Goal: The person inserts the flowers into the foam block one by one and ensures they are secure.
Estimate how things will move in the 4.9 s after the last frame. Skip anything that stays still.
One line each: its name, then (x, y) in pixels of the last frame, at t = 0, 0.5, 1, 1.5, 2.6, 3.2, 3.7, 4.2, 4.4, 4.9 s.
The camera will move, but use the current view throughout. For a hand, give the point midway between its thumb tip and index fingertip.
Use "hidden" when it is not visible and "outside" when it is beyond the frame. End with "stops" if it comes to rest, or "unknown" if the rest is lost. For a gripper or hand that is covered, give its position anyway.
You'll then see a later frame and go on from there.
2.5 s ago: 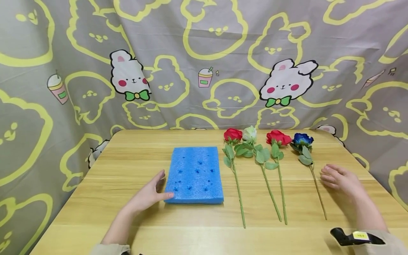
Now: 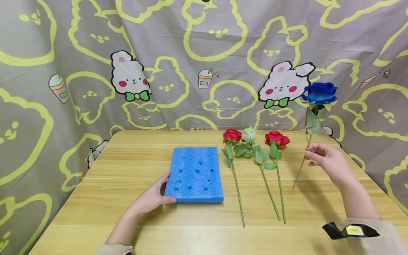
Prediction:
blue rose: (314, 124) (283, 114) (245, 110) (208, 113) (190, 115) (184, 119) (183, 119) (179, 123) stops
right hand: (307, 153) (277, 142) (240, 137) (206, 136) (187, 135) (185, 138) (183, 140) (182, 144) stops

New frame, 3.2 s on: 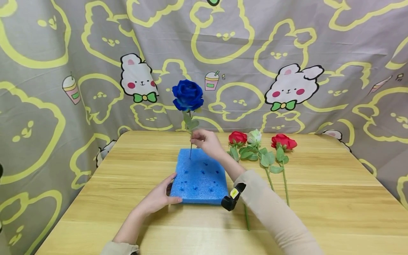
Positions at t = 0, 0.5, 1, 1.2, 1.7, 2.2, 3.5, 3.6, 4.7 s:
right hand: (191, 140) (189, 141) (187, 145) (187, 146) (188, 147) (204, 144) (291, 157) (293, 161) (285, 169)

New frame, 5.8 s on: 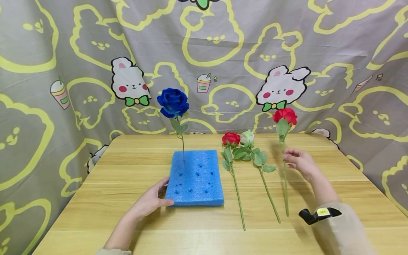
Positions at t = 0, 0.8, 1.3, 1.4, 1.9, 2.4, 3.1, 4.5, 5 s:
large red rose: (283, 140) (288, 110) (267, 98) (260, 99) (222, 101) (214, 103) (208, 105) (208, 109) (207, 111)
right hand: (284, 155) (282, 130) (260, 120) (252, 119) (221, 119) (212, 119) (208, 123) (207, 137) (207, 140)

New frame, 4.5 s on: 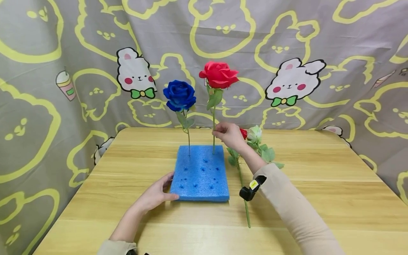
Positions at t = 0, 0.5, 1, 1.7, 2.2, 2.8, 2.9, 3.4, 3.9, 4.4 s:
right hand: (214, 132) (213, 135) (214, 136) (216, 138) (235, 137) (274, 146) (278, 150) (280, 175) (275, 180) (274, 181)

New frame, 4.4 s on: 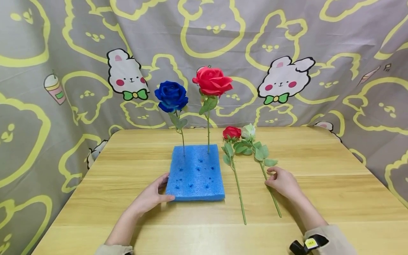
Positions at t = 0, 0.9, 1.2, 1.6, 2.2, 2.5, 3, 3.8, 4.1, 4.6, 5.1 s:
pale green-white rose: (259, 154) (257, 155) (268, 141) (281, 125) (284, 111) (279, 100) (245, 98) (200, 111) (185, 116) (179, 123) (172, 129)
right hand: (268, 178) (267, 182) (270, 175) (275, 166) (274, 159) (266, 155) (236, 157) (189, 160) (181, 161) (177, 163) (175, 166)

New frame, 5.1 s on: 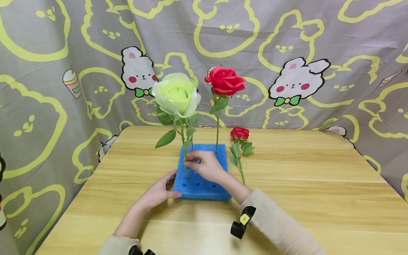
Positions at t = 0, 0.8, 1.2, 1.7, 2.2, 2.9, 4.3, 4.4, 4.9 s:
right hand: (184, 163) (185, 164) (187, 164) (196, 161) (225, 152) (251, 162) (245, 177) (245, 177) (244, 174)

